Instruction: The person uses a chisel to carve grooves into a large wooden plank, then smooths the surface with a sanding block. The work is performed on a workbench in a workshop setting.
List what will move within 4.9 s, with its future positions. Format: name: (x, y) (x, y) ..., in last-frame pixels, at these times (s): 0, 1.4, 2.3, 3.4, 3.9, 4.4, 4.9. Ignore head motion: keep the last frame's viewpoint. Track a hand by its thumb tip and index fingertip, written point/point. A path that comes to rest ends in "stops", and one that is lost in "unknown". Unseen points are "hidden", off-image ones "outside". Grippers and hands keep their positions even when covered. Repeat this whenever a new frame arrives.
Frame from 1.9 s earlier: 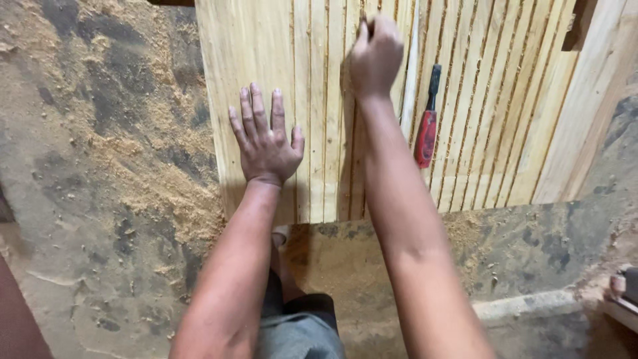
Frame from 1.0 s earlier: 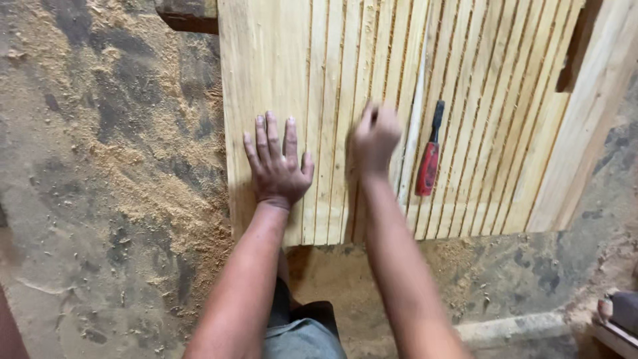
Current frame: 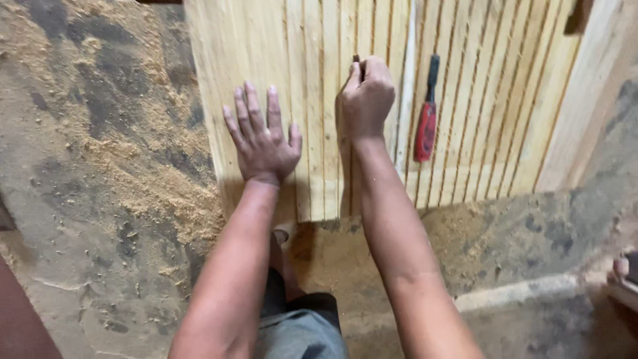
small reddish-brown sanding block: (359, 66) (368, 237) (360, 235) (369, 207) (371, 209) (348, 216) (344, 204)
left hand: (290, 124)/(268, 87) (309, 168)/(301, 137) (356, 203)/(363, 167) outside (328, 166)/(321, 124) (307, 134)/(291, 97) (308, 131)/(295, 95)
right hand: (358, 72)/(357, 82) (367, 232)/(371, 233) (357, 228)/(363, 227) (365, 197)/(371, 198) (371, 202)/(377, 198) (346, 213)/(350, 207) (346, 187)/(348, 183)

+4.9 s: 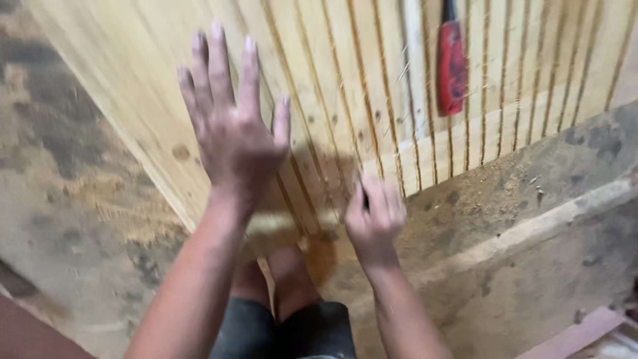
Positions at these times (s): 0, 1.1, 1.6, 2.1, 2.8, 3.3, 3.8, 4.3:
small reddish-brown sanding block: (363, 193) (355, 126) (362, 146) (366, 170) (365, 167) (367, 163) (357, 123) (363, 103)
right hand: (361, 166)/(363, 162) (359, 134)/(362, 131) (359, 137)/(358, 133) (364, 155)/(366, 151) (363, 143)/(364, 141) (369, 149)/(364, 151) (361, 122)/(358, 124) (362, 111)/(359, 111)

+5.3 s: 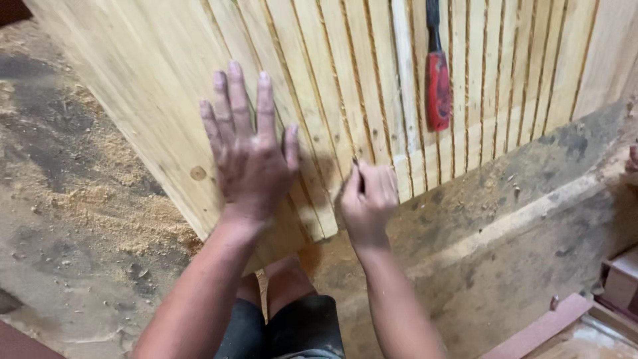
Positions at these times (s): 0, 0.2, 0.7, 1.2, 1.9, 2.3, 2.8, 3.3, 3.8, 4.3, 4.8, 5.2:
small reddish-brown sanding block: (359, 176) (348, 117) (343, 79) (347, 111) (340, 22) (336, 149) (336, 149) (328, 162) (329, 185) (337, 201) (335, 182) (332, 166)
red-handled chisel: (437, 62) (437, 62) (437, 62) (437, 62) (437, 62) (437, 62) (436, 67) (441, 50) stops
left hand: (296, 119)/(262, 70) (295, 120)/(262, 71) (290, 117)/(259, 67) (293, 111)/(260, 62) (295, 114)/(264, 62) (293, 123)/(265, 71) (298, 159)/(272, 141) (332, 161)/(310, 162) (339, 204)/(326, 201) (330, 207)/(327, 202) (330, 182)/(328, 183) (330, 191)/(327, 190)
right hand: (359, 156)/(358, 157) (350, 110)/(346, 115) (344, 89)/(341, 91) (347, 100)/(344, 98) (341, 36)/(340, 42) (356, 111)/(365, 114) (439, 71)/(451, 53) outside outside outside outside outside

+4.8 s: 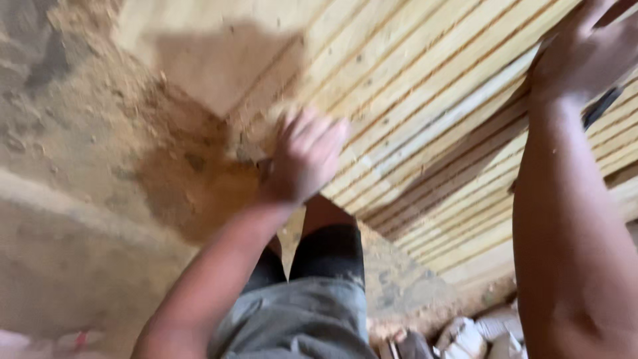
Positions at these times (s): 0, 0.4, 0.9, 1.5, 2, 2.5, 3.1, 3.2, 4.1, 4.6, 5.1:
small reddish-brown sanding block: (337, 135) (353, 121) (374, 103) (324, 146) (306, 154) (318, 149) (332, 144) (334, 143) (350, 151) (358, 140) (362, 133)
left hand: (346, 129)/(346, 128) (341, 135)/(343, 131) (361, 119)/(368, 114) (331, 139)/(335, 134) (314, 155)/(317, 151) (329, 146)/(337, 137) (342, 133)/(346, 129) (338, 142)/(338, 142) (355, 160)/(362, 146) (357, 151)/(365, 134) (361, 145)/(367, 131)

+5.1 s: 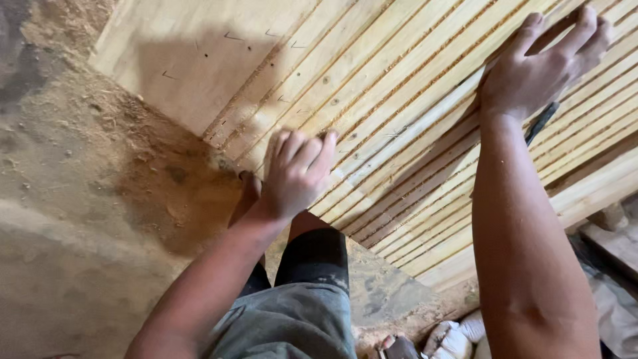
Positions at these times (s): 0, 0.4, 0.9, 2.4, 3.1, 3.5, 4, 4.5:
small reddish-brown sanding block: (327, 136) (317, 138) (328, 118) hidden (336, 114) (348, 108) hidden hidden
left hand: (325, 147)/(330, 134) (312, 152)/(321, 137) (323, 141)/(329, 129) (325, 135)/(332, 122) (337, 129)/(339, 131) (345, 119)/(351, 118) (336, 121)/(344, 112) (310, 152)/(314, 139)
right hand: (542, 12)/(597, 1) (543, 11)/outside (540, 9)/(598, 1) (541, 12)/outside (539, 12)/outside (537, 16)/outside (538, 12)/outside (530, 18)/outside

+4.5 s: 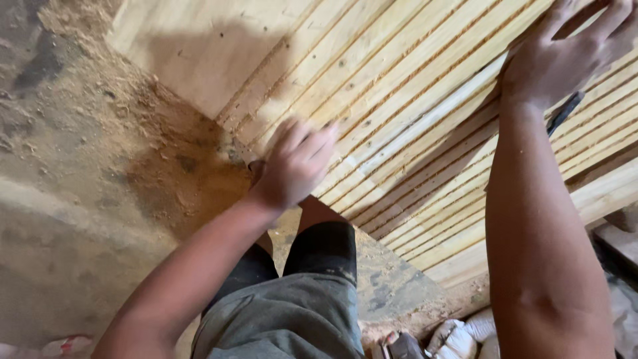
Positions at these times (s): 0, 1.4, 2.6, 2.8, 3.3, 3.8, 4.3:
small reddish-brown sanding block: hidden hidden hidden hidden (321, 135) (345, 108) hidden
left hand: (331, 141)/(335, 128) (337, 148)/(343, 132) (318, 140)/(330, 126) (339, 130)/(351, 120) (322, 138)/(319, 138) (348, 115)/(350, 110) (348, 106)/(343, 111)
right hand: (561, 9)/outside (559, 8)/outside outside stops

